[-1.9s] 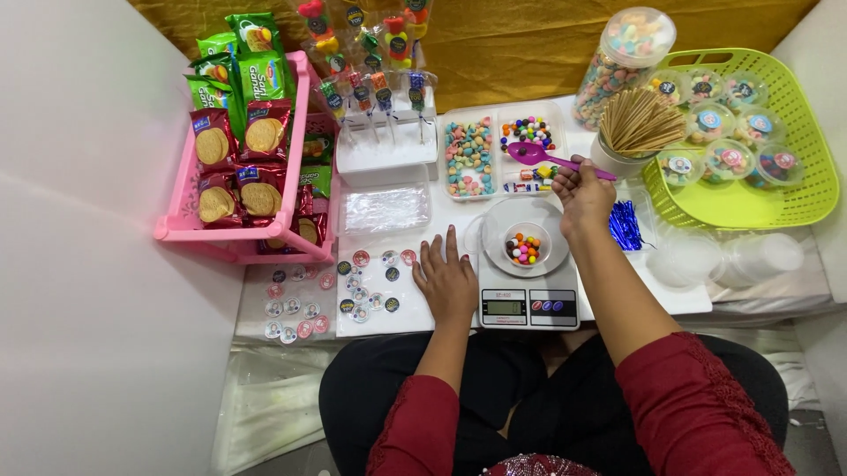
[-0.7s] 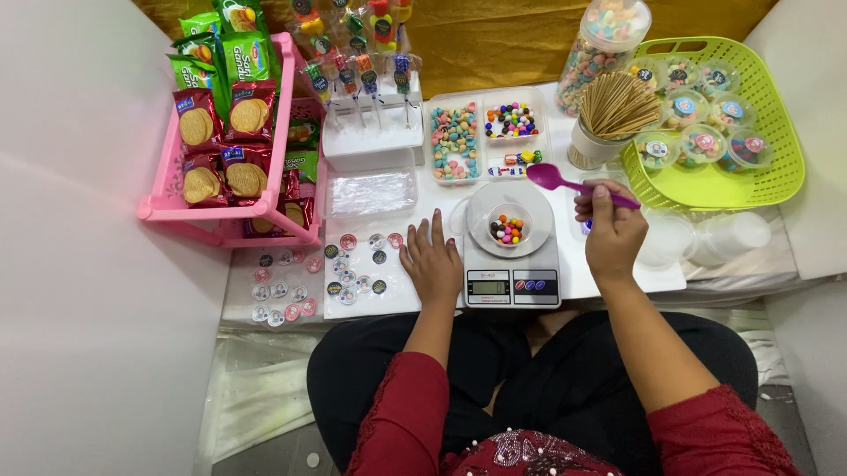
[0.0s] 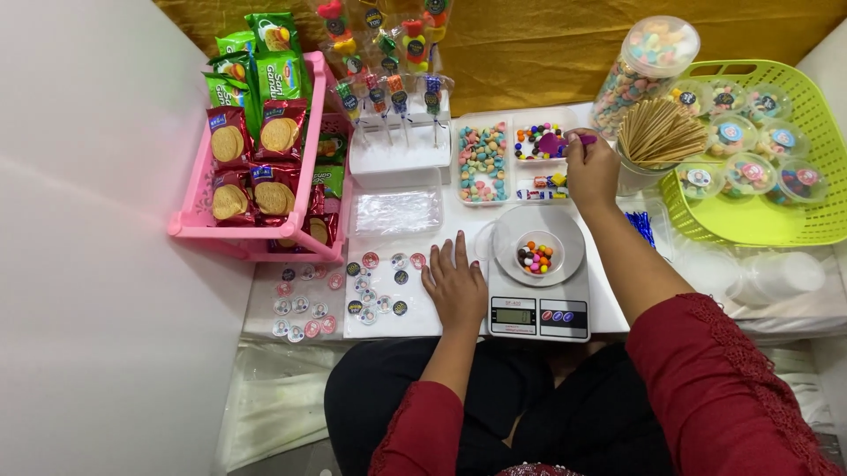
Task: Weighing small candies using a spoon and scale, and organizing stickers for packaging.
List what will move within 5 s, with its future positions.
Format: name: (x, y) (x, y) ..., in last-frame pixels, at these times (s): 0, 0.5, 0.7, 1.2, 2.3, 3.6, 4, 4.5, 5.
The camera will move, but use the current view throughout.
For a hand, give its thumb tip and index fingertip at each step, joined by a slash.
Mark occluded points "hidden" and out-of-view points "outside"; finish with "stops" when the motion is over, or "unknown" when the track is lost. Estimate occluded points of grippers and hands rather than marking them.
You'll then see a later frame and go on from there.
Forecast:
purple plastic spoon: (564, 143) (557, 148) (557, 147) (557, 151) (598, 243) (555, 145) (552, 147) (562, 155) (599, 230)
right hand: (574, 137)/(567, 137) (586, 142)/(573, 140) (590, 144)/(578, 142) (596, 155)/(583, 150) (622, 240)/(606, 244) (582, 142)/(573, 139) (584, 144)/(573, 142) (603, 161)/(591, 157) (642, 235)/(627, 229)

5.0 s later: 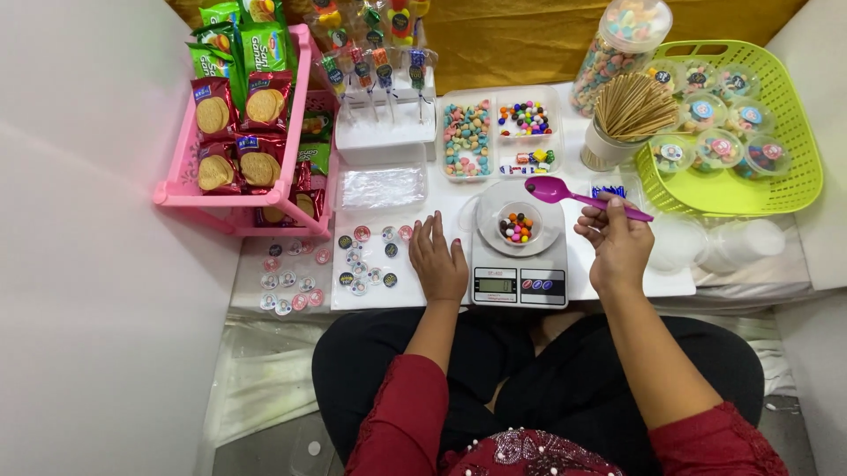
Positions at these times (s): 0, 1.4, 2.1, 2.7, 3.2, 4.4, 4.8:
purple plastic spoon: (577, 197) (539, 131) stops
clear plastic cup of candies: (517, 226) (517, 226) (522, 233) (527, 239) (527, 232) (530, 237) (531, 228)
clear round lid: (474, 217) (474, 217) (499, 225) (525, 231) (527, 226) (530, 231) (532, 223)
left hand: (457, 241)/(439, 213) (457, 243)/(440, 240) (509, 246)/(497, 223) (525, 256)/(522, 244) (523, 252)/(510, 214) (527, 258)/(512, 218) (480, 241)/(463, 219)
right hand: (617, 200)/(604, 196) (571, 175)/(598, 162) (541, 230)/(541, 216) (548, 232)/(549, 216) (547, 225)/(546, 217) (549, 221)/(546, 223) (608, 225)/(596, 220)

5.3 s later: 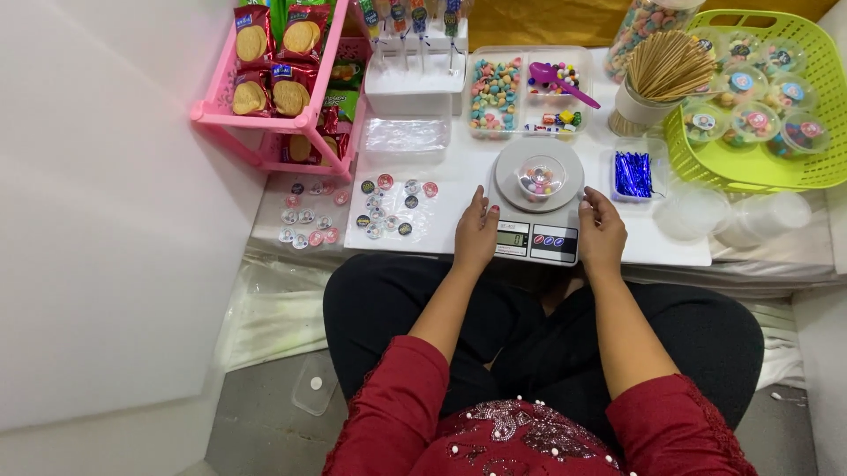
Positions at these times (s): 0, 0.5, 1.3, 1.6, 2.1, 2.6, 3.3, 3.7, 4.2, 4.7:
small round sticker: (412, 186) (412, 186) hidden hidden (439, 160) (530, 198) (538, 170) stops
left hand: (495, 209)/(481, 190) (483, 199)/(470, 183) (404, 188)/(404, 188) (401, 180)/(398, 178) (434, 163)/(433, 161) (529, 215)/(521, 193) (527, 178)/(529, 163) (525, 181)/(531, 169) (536, 197)/(533, 162) (535, 199)/(530, 162)
right hand: (586, 206)/(587, 191) (586, 206)/(583, 192) (584, 205)/(581, 192) (582, 207)/(579, 195) (589, 200)/(586, 186) (535, 215)/(530, 201) (551, 176)/(548, 165) (549, 178)/(545, 171) (548, 182)/(537, 178) (567, 177)/(547, 175)

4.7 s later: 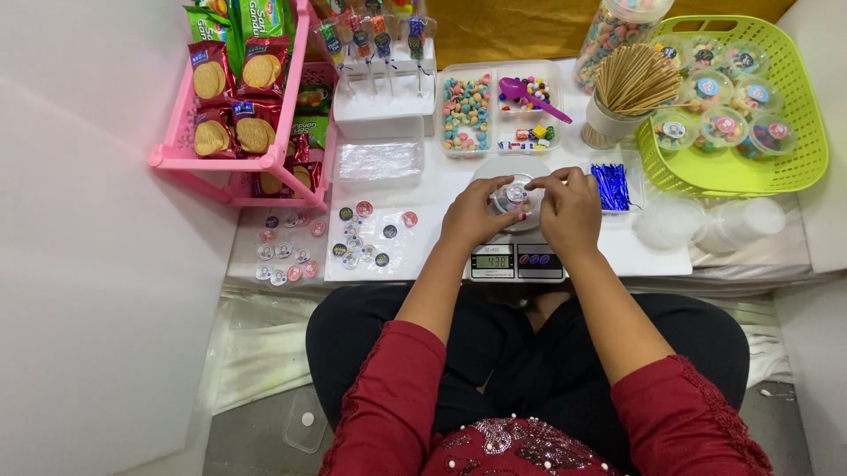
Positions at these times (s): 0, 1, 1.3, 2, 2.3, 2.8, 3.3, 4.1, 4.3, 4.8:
clear plastic cup of candies: (515, 200) (515, 196) (515, 196) (517, 199) (515, 199) (516, 199) (517, 200) (521, 198) (549, 184) (775, 131)
clear round lid: (515, 194) (516, 192) (516, 191) (518, 193) (516, 194) (517, 194) (519, 196) (522, 194) (552, 180) (780, 127)
small round sticker: (516, 192) (515, 192) (516, 193) (518, 195) (516, 194) (520, 194) (518, 196) (524, 192) (552, 179) (781, 126)
left hand: (519, 219)/(511, 180) (518, 219)/(511, 179) (517, 216)/(515, 186) (518, 219)/(513, 184) (518, 220)/(513, 183) (517, 221)/(513, 184) (518, 222)/(513, 186) (526, 218)/(512, 166) (482, 187)/(472, 162) (459, 195)/(460, 184)
right hand: (550, 194)/(530, 193) (547, 207)/(517, 199) (549, 212)/(518, 196) (544, 206)/(521, 199) (525, 201)/(522, 189) (533, 204)/(525, 177) (524, 192)/(529, 178) (530, 190)/(534, 175) (565, 178)/(565, 166) (795, 131)/(807, 123)

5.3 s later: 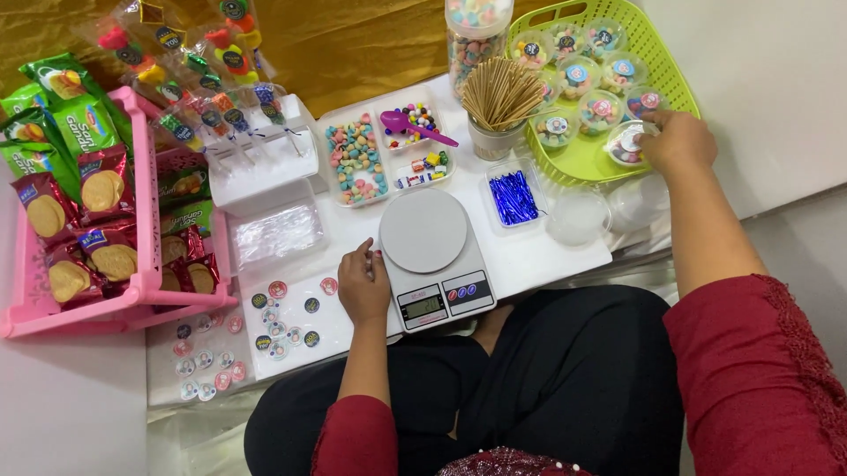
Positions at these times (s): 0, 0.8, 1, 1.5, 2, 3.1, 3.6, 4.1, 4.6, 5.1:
clear plastic cup of candies: (631, 145) (647, 141) stops
clear round lid: (634, 141) (651, 136) stops
empty clear plastic cup: hidden hidden hidden (663, 179) (572, 183) (420, 243) (430, 229) (423, 216) stops
empty clear plastic cup: hidden hidden hidden (662, 177) (568, 180) (421, 241) (434, 229) (512, 184) (537, 165) (639, 182)
left hand: (376, 257)/(372, 241) (375, 257)/(371, 241) (372, 256)/(369, 242) (371, 258)/(370, 242) (371, 258)/(369, 245) (398, 263)/(367, 239) (380, 277)/(390, 257) (380, 257)/(388, 253) stops
right hand: (642, 144)/(646, 122) (636, 158)/(653, 152) (634, 201)/(651, 173) (647, 183)/(683, 151) (553, 187)/(578, 155) (424, 267)/(418, 224) (431, 242)/(441, 239) (480, 208)/(487, 178) (509, 199)/(512, 174) (669, 181)/(673, 172)

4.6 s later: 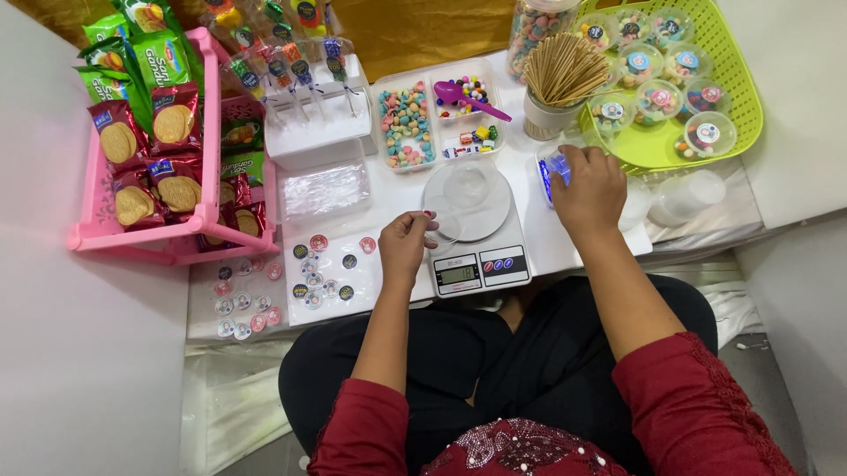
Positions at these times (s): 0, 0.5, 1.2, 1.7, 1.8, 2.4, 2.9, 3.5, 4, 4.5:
empty clear plastic cup: (592, 143) (697, 168) (706, 147) (689, 180) (702, 183) (706, 190) stops
clear round lid: (443, 229) (444, 229) (444, 228) (445, 228) (446, 229) (449, 225) (446, 211) (430, 205) (422, 201) (421, 198)
left hand: (426, 220)/(433, 216) (426, 217)/(435, 217) (427, 218)/(435, 217) (428, 219)/(437, 219) (427, 220)/(438, 219) (429, 218)/(439, 216) (427, 209)/(431, 206) (434, 222)/(397, 182) (442, 216)/(390, 181) (433, 211)/(389, 183)
right hand: (555, 177)/(563, 151) (728, 171)/(733, 162) (720, 172)/(734, 155) (724, 178)/(721, 159) (733, 183)/(729, 167) (729, 190)/(724, 178) (747, 180)/(775, 155) (492, 218)/(478, 187) (464, 200)/(454, 197) (496, 131)/(490, 109)

